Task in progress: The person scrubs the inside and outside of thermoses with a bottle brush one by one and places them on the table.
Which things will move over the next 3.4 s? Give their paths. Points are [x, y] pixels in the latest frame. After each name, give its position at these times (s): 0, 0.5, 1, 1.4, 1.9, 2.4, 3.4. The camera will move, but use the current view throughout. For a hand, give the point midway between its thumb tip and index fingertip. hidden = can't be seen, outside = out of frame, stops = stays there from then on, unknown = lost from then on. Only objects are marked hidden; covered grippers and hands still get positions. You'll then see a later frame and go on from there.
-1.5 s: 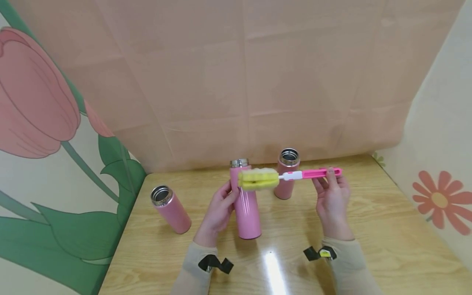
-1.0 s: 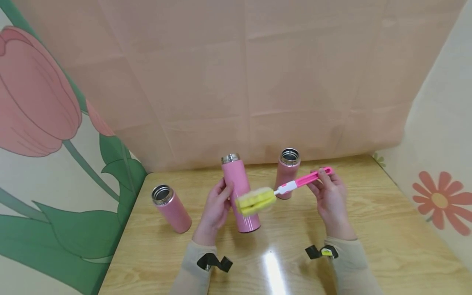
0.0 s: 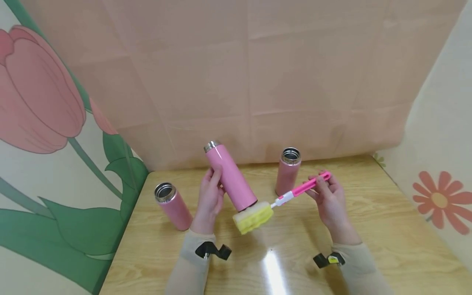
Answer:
pink bottle brush with yellow sponge: [282, 200] [286, 201] [287, 204] [286, 204] [290, 200] [307, 198] hidden
left hand: [231, 163] [237, 163] [239, 163] [239, 164] [238, 165] [241, 167] unknown
right hand: [326, 176] [330, 182] [332, 185] [330, 185] [334, 183] [353, 178] unknown

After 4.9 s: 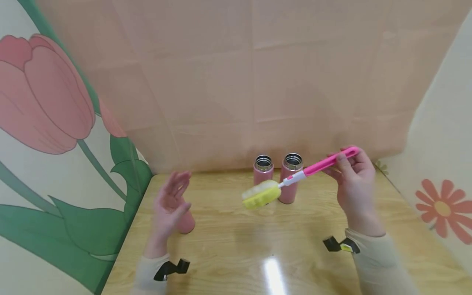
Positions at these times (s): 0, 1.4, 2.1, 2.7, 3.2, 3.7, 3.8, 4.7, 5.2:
pink bottle brush with yellow sponge: [296, 178] [164, 170] [165, 194] [178, 191] [213, 191] [221, 193] [225, 192] [262, 193] [269, 193]
pink thermos with steel rim: [181, 215] [179, 212] [181, 214] [183, 213] [202, 207] [208, 204] [210, 202] [231, 207] [233, 210]
left hand: [193, 187] [182, 207] [185, 208] [191, 206] [210, 203] [217, 203] [220, 202] [239, 206] [241, 209]
right hand: [347, 152] [163, 144] [158, 179] [178, 184] [223, 182] [242, 180] [253, 177] [303, 174] [315, 175]

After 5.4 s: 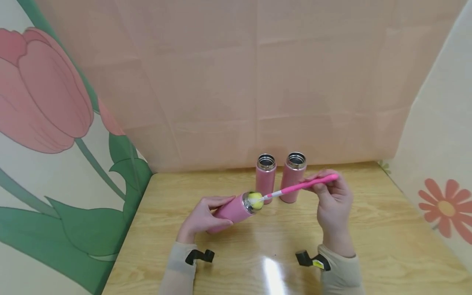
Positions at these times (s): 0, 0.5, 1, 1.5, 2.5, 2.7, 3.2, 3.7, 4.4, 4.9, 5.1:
pink bottle brush with yellow sponge: [276, 194] [268, 196] [254, 196] [255, 200] [271, 197] [274, 196] [272, 193] [261, 205] [262, 194] [264, 193] [267, 194]
right hand: [324, 178] [313, 183] [282, 188] [281, 191] [316, 175] [320, 176] [321, 181] [291, 195] [292, 183] [299, 177] [311, 175]

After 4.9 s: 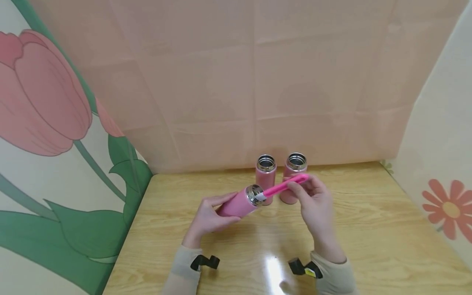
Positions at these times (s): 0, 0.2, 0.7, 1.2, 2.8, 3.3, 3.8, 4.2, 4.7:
pink bottle brush with yellow sponge: [264, 195] [266, 196] [284, 202] [289, 199] [261, 204] [259, 199] [264, 199] [273, 197] [286, 195]
pink thermos with steel rim: [239, 205] [237, 208] [243, 218] [242, 212] [240, 211] [237, 206] stops
left hand: [248, 206] [246, 209] [251, 216] [249, 214] [246, 212] [246, 207] [247, 208] [246, 210] [242, 210]
right hand: [299, 179] [311, 176] [339, 183] [348, 181] [297, 193] [291, 188] [307, 184] [324, 180] [345, 179]

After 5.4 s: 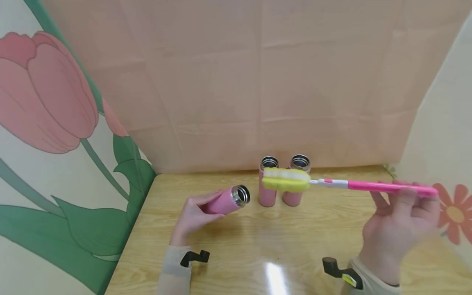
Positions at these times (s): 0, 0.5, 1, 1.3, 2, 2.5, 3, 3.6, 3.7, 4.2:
pink bottle brush with yellow sponge: [336, 184] [306, 196] [300, 191] [299, 190] [299, 183] [300, 178] [301, 179] [300, 185] [301, 185] [301, 189]
pink thermos with steel rim: [224, 202] [235, 206] [235, 209] [237, 210] [239, 209] [238, 205] [236, 200] [234, 197] stops
left hand: [233, 205] [244, 209] [245, 210] [245, 211] [245, 210] [245, 208] [242, 203] stops
right hand: [417, 184] [372, 174] [361, 173] [360, 173] [361, 171] [362, 172] [361, 173] [356, 175] stops

